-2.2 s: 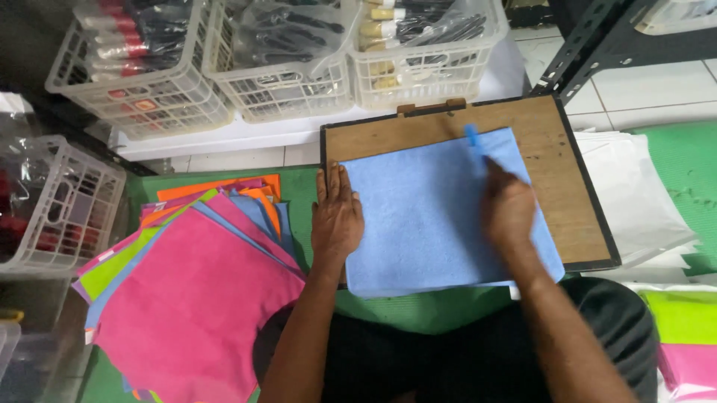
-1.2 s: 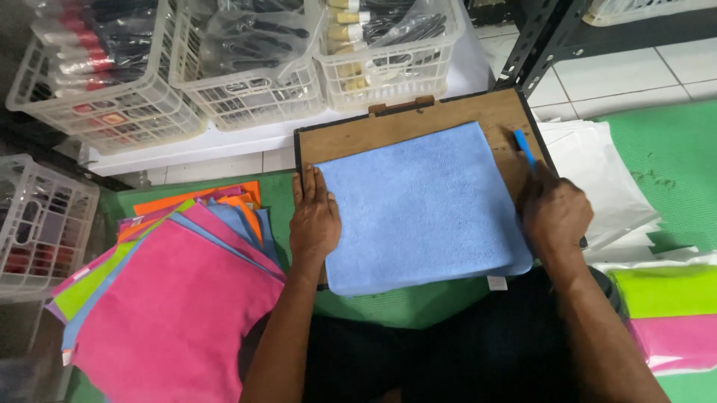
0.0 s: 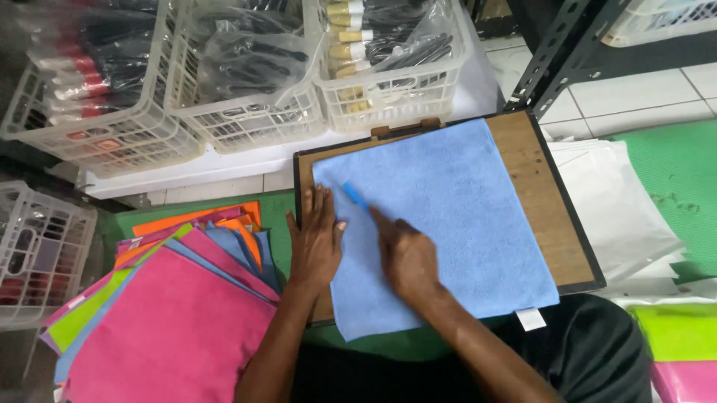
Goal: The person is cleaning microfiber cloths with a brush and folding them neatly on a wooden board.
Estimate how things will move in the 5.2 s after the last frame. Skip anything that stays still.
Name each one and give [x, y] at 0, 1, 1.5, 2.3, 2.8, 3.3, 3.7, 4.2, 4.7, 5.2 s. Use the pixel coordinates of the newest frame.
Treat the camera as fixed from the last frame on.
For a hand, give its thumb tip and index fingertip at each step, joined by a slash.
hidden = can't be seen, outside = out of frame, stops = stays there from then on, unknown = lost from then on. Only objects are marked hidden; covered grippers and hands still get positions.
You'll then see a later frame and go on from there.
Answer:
blue brush with black bristles: [367, 208] [511, 191] [562, 208] [422, 238] [543, 231] [574, 243] [487, 253] [484, 271] [509, 178] [492, 141]
left hand: [342, 222]/[331, 191] [337, 221]/[327, 195] [336, 220]/[325, 193] [337, 221]/[326, 194] [338, 223]/[326, 195] [372, 256]/[363, 220] [371, 255]/[362, 220] [371, 255]/[362, 220] [338, 181]/[332, 159] [320, 146]/[321, 147]
right hand: [392, 233]/[378, 207] [512, 226]/[507, 211] [554, 230]/[552, 206] [449, 266]/[436, 244] [545, 261]/[546, 251] [566, 277]/[561, 266] [507, 294]/[496, 265] [507, 311]/[499, 281] [506, 191]/[520, 182] [501, 150]/[509, 150]

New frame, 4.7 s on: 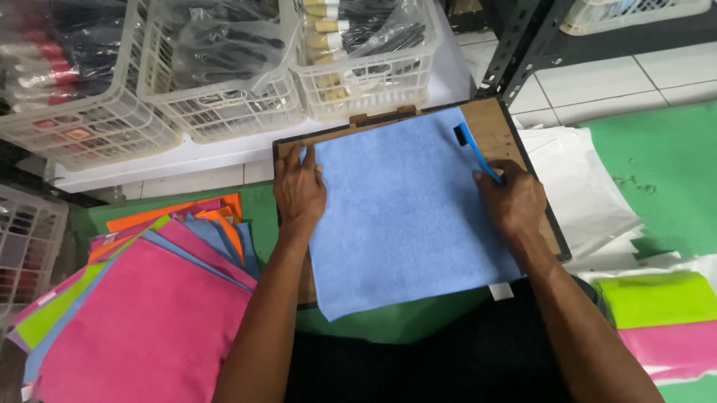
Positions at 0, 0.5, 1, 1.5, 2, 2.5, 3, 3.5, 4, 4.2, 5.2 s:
light blue microfiber cloth: [406, 213] [399, 207] [399, 194] [397, 199] [396, 199] [396, 200] [388, 201] [380, 201] [369, 198] [384, 198] [399, 206]
blue brush with black bristles: [483, 163] [467, 130] [388, 226] [433, 236] [471, 243] [520, 257] [422, 250] [325, 157] [464, 149] [517, 182] [523, 204]
left hand: [318, 169]/[312, 147] [299, 136]/[300, 136] [360, 248]/[346, 212] [363, 249]/[347, 215] [359, 248]/[344, 214] [361, 246]/[345, 212] [364, 299]/[342, 266] [356, 303]/[346, 276] [310, 312]/[331, 281] [316, 314]/[336, 284] [322, 300]/[336, 289]
right hand: [480, 176]/[493, 167] [475, 137]/[483, 138] [411, 251]/[402, 231] [454, 267]/[446, 245] [489, 274]/[483, 253] [546, 289]/[539, 267] [455, 266]/[438, 249] [338, 159]/[323, 151] [477, 155]/[478, 155] [534, 196]/[537, 194] [492, 273]/[489, 259]

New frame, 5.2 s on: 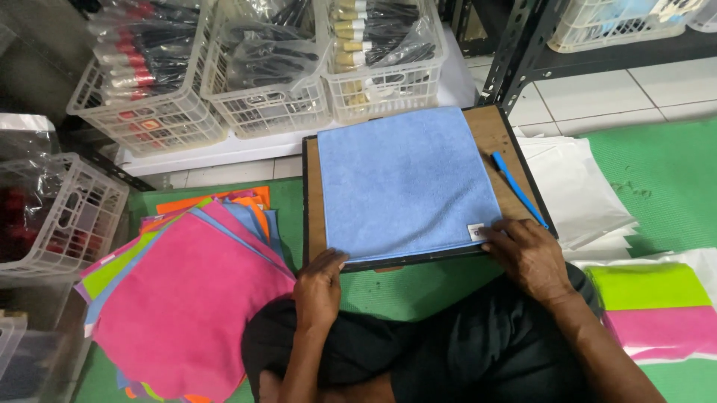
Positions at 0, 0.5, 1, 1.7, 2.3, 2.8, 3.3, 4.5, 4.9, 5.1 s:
light blue microfiber cloth: [406, 185] [405, 201] [400, 196] [391, 191] [388, 185] [385, 166] [394, 184] [401, 186] stops
blue brush with black bristles: [520, 191] [520, 191] [520, 191] [520, 191] [520, 191] [520, 191] [520, 191] [382, 220] [504, 210] [396, 218]
left hand: [336, 265]/[349, 257] [319, 284]/[337, 274] [318, 193]/[320, 189] [322, 174]/[323, 169] [316, 166]/[319, 164] [341, 172]/[337, 144] [377, 194]/[370, 166] [347, 202]/[337, 177] stops
right hand: [485, 244]/[482, 231] [510, 252]/[503, 245] [473, 168]/[474, 168] [448, 135]/[446, 132] [454, 136]/[466, 138] [430, 164]/[432, 133] [422, 187]/[440, 142] [391, 240]/[382, 219] [504, 231]/[503, 210] [409, 242]/[404, 219]

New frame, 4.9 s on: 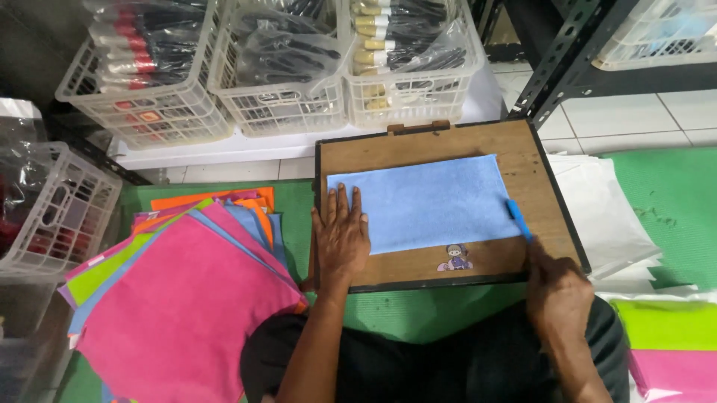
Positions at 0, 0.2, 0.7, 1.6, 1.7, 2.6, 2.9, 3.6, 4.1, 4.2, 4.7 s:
blue brush with black bristles: [527, 232] [417, 231] [426, 238] [514, 229] [432, 215] [523, 180] [369, 200] [431, 218] [541, 196] [545, 197] [554, 209]
left hand: [366, 216]/[355, 188] [365, 216]/[356, 188] [365, 216]/[356, 189] [365, 215]/[348, 187] [366, 215]/[349, 188] [368, 214]/[347, 187] [365, 211]/[346, 186] [360, 213]/[343, 187] [362, 215]/[344, 187] [363, 215]/[345, 188] [465, 212]/[467, 200]
right hand: [535, 259]/[535, 237] [431, 264]/[427, 239] [446, 273]/[438, 244] [521, 264]/[520, 237] [449, 249]/[444, 223] [518, 209]/[516, 190] [382, 221]/[377, 200] [453, 247]/[450, 217] [551, 218]/[549, 200] [548, 218]/[548, 204] [495, 226]/[520, 223]

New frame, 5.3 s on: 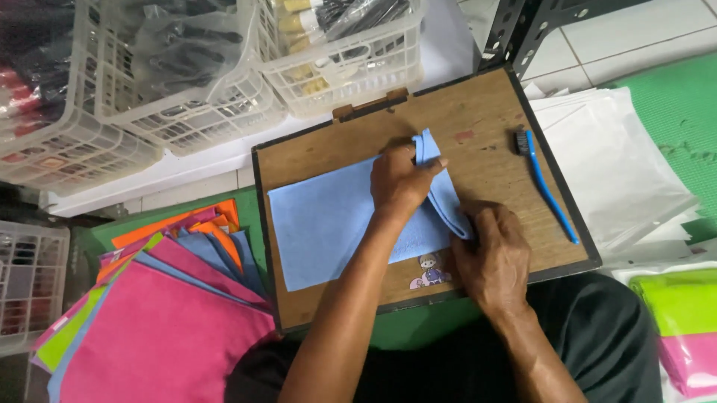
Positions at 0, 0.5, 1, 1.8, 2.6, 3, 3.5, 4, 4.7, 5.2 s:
light blue microfiber cloth: [370, 215] [359, 210] [359, 209] [353, 215] [361, 215] [350, 224] [343, 223] [342, 223] [337, 222] [327, 223]
left hand: [445, 159]/[427, 165] [418, 163]/[404, 166] [421, 149]/[410, 130] [413, 162]/[416, 134] [405, 169]/[397, 172] [411, 163]/[387, 163] [375, 171]/[372, 156] [361, 172]/[353, 135] [341, 170]/[345, 144] [303, 244]/[263, 230]
right hand: [456, 228]/[460, 216] [460, 240]/[441, 215] [448, 241]/[426, 215] [405, 236]/[416, 193] [416, 244]/[453, 219] [407, 244]/[418, 227] [402, 252]/[387, 209] [397, 256]/[377, 217] [360, 236]/[359, 191] [334, 240]/[339, 179]

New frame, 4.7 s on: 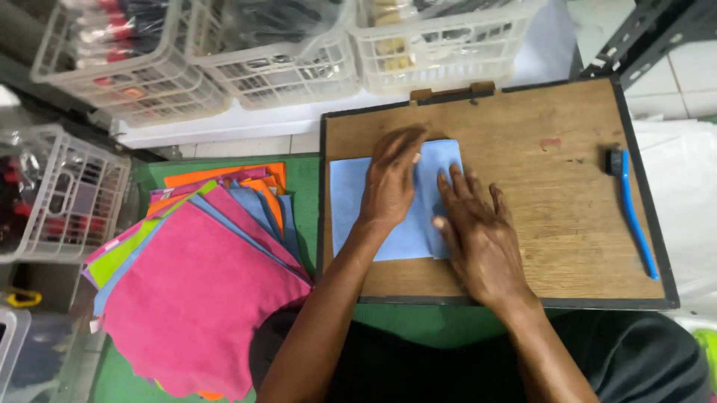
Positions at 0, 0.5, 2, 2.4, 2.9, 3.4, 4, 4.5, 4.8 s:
light blue microfiber cloth: [403, 206] [389, 205] [406, 206] [408, 204] [409, 203] [416, 207] [420, 207] stops
left hand: [414, 155]/[427, 129] [359, 222]/[322, 200] [352, 188]/[372, 165] [353, 186]/[371, 173] [345, 187]/[378, 176] [373, 189]/[376, 169] [387, 176]/[385, 167] [395, 168]/[394, 159] [405, 167]/[398, 159]
right hand: [429, 225]/[437, 180] [394, 224]/[413, 163] [390, 244]/[396, 226] [387, 245]/[398, 240] [360, 267]/[388, 233] [406, 252]/[413, 241] [420, 246]/[432, 238] [451, 237]/[458, 228] [452, 239]/[454, 230]

